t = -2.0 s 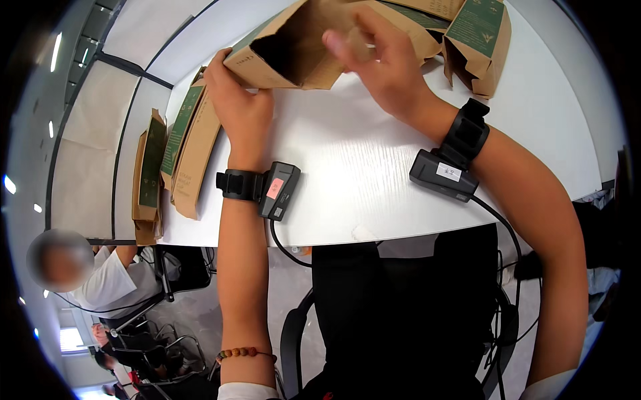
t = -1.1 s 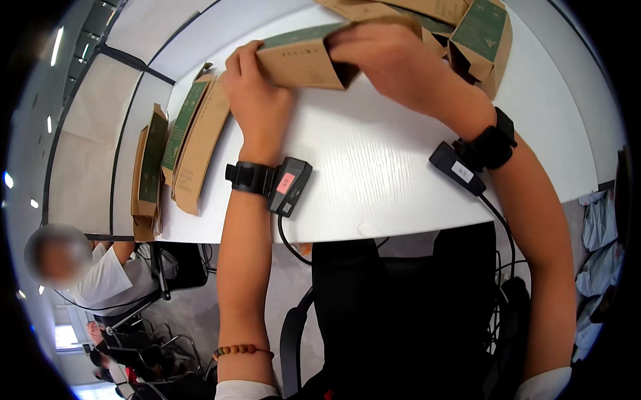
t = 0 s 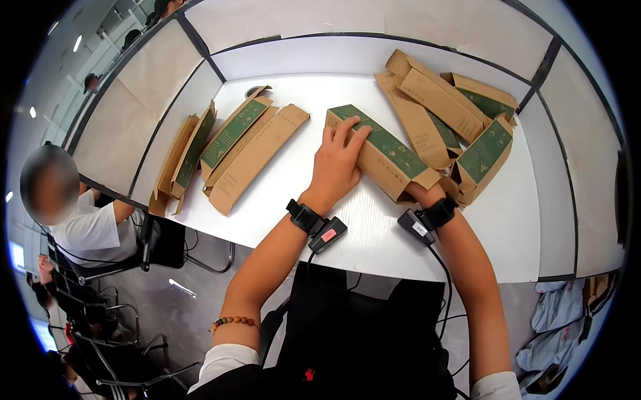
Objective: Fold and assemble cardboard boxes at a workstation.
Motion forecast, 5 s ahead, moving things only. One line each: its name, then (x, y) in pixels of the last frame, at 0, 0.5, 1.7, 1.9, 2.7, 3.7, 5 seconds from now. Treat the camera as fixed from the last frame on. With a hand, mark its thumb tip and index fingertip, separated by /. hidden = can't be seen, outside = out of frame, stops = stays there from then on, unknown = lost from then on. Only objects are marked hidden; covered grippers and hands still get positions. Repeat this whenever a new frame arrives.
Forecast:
brown and green cardboard box: (381, 152) (370, 138) (401, 127) (394, 149) (382, 121) (364, 104) (366, 106)
left hand: (357, 159)/(367, 125) (343, 148)/(352, 114) (354, 125)/(334, 88) (361, 142)/(365, 117) (339, 130)/(333, 94) (362, 152)/(363, 115) (364, 144)/(359, 119)
right hand: (385, 165)/(379, 147) (382, 123)/(355, 123) (415, 127)/(410, 107) (395, 152)/(388, 133) (380, 102)/(384, 82) (379, 146)/(380, 109) (379, 150)/(379, 112)

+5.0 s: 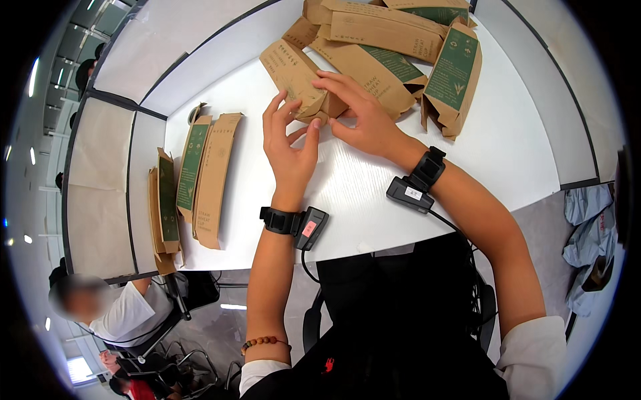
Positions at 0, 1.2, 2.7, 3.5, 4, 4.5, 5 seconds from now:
brown and green cardboard box: (298, 80) (294, 82) (310, 77) (312, 78) (312, 74) (304, 74) (294, 86)
left hand: (317, 119)/(298, 96) (320, 114)/(300, 106) (309, 116)/(293, 88) (322, 122)/(301, 87) (314, 118)/(300, 104) (307, 118)/(292, 114) (298, 119)/(286, 125)
right hand: (335, 118)/(315, 79) (329, 118)/(312, 84) (332, 86)/(333, 81) (336, 82)/(335, 79) (334, 84)/(336, 78) (321, 102)/(328, 84) (317, 111)/(325, 95)

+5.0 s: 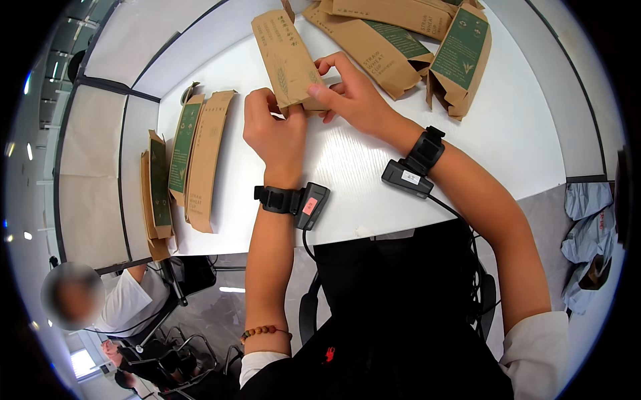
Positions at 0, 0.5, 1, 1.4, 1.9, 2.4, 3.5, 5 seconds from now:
brown and green cardboard box: (286, 60) (297, 60) (299, 53) (307, 52) (304, 47) (307, 48) (298, 52) (298, 56)
left hand: (291, 95)/(277, 100) (299, 97)/(282, 95) (303, 94)/(289, 89) (291, 100)/(287, 85) (288, 97)/(294, 85) (307, 102)/(307, 96) (307, 97)/(294, 80) (286, 92)/(276, 73)
right hand: (311, 85)/(320, 69) (311, 87)/(321, 69) (313, 78)/(326, 65) (316, 74)/(324, 52) (319, 92)/(308, 48) (325, 83)/(311, 49) (325, 90)/(309, 53) (330, 82)/(316, 50)

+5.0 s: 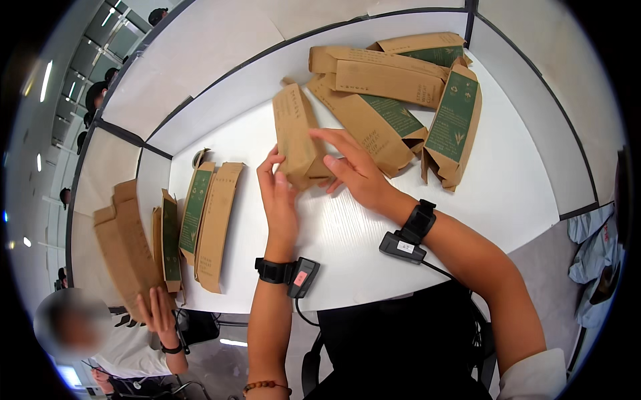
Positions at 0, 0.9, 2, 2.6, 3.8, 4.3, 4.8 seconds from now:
brown and green cardboard box: (298, 135) (287, 129) (145, 221) (180, 179) (166, 180) (165, 190) (165, 190)
brown cardboard box with open flaps: (128, 245) (128, 245) (128, 245) (187, 221) (233, 216) (253, 178) (250, 151)
flattened brown cardboard box: (217, 226) (217, 226) (217, 226) (260, 206) (345, 180) hidden hidden
flattened green and brown box: (195, 210) (195, 210) (195, 210) (219, 194) (299, 147) (316, 119) hidden
flattened green and brown box: (169, 242) (169, 242) (169, 242) (196, 218) (268, 187) (271, 136) (327, 92)
left hand: (288, 169)/(278, 150) (324, 175)/(263, 146) (147, 247)/(129, 245) (175, 215)/(167, 209) (164, 200)/(141, 199) (277, 202)/(246, 180) (271, 191)/(233, 172)
right hand: (327, 161)/(314, 129) (323, 162)/(319, 148) (320, 155)/(317, 156) (318, 157)/(315, 157) (348, 119)/(347, 119) (291, 222)/(276, 205) (340, 161)/(341, 135)

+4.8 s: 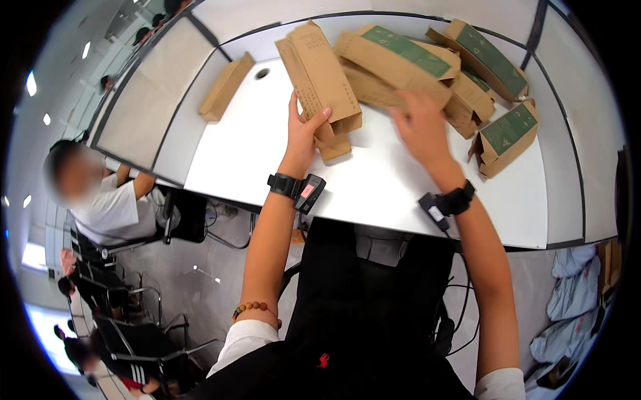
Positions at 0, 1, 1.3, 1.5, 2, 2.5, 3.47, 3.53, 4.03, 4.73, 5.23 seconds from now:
brown cardboard box with open flaps: (319, 82) (379, 70) (351, 91) (350, 87) (329, 82) (328, 104) (375, 72) (377, 64) (352, 88) (354, 78) (351, 64)
flattened green and brown box: (401, 60) (417, 100) (424, 119) stops
left hand: (330, 109)/(302, 88) (355, 105)/(331, 71) (325, 101)/(320, 64) (344, 98)/(339, 68) (333, 89)/(343, 79) (338, 94)/(322, 64) (343, 114)/(347, 70) (348, 116)/(333, 62) (352, 106)/(341, 71) (359, 110)/(355, 76) (347, 102)/(353, 91)
right hand: (393, 109)/(400, 92) (378, 118)/(387, 89) (358, 124)/(369, 83) (365, 115)/(371, 79) (358, 123)/(360, 82) (361, 123)/(358, 77) (381, 87)/(393, 64) (377, 91)/(402, 59) (377, 104)/(376, 69) (371, 103)/(371, 76) (379, 100)/(382, 95)

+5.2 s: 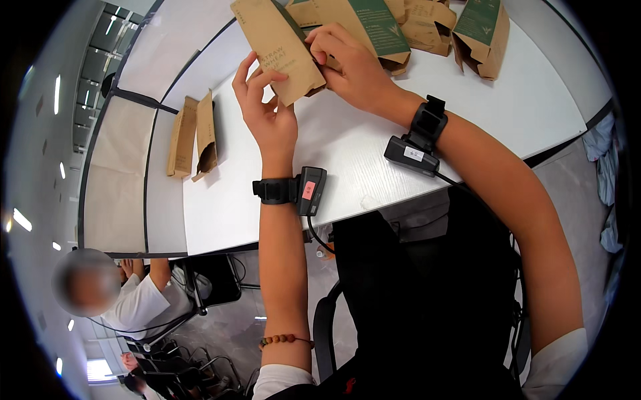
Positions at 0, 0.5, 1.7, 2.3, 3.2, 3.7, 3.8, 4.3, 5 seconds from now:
left hand: (288, 83)/(285, 67) (284, 81)/(294, 65) (283, 85)/(293, 71) (282, 93)/(299, 86) (293, 81)/(265, 55) (305, 81)/(283, 57) (301, 79)/(277, 60) (296, 77)/(273, 57) (300, 80)/(274, 73)
right hand: (322, 63)/(320, 54) (321, 60)/(314, 57) (316, 65)/(303, 59) (312, 74)/(304, 71) (317, 87)/(290, 38) (313, 72)/(297, 40) (311, 74)/(296, 38) (312, 83)/(295, 44) (304, 85)/(285, 51)

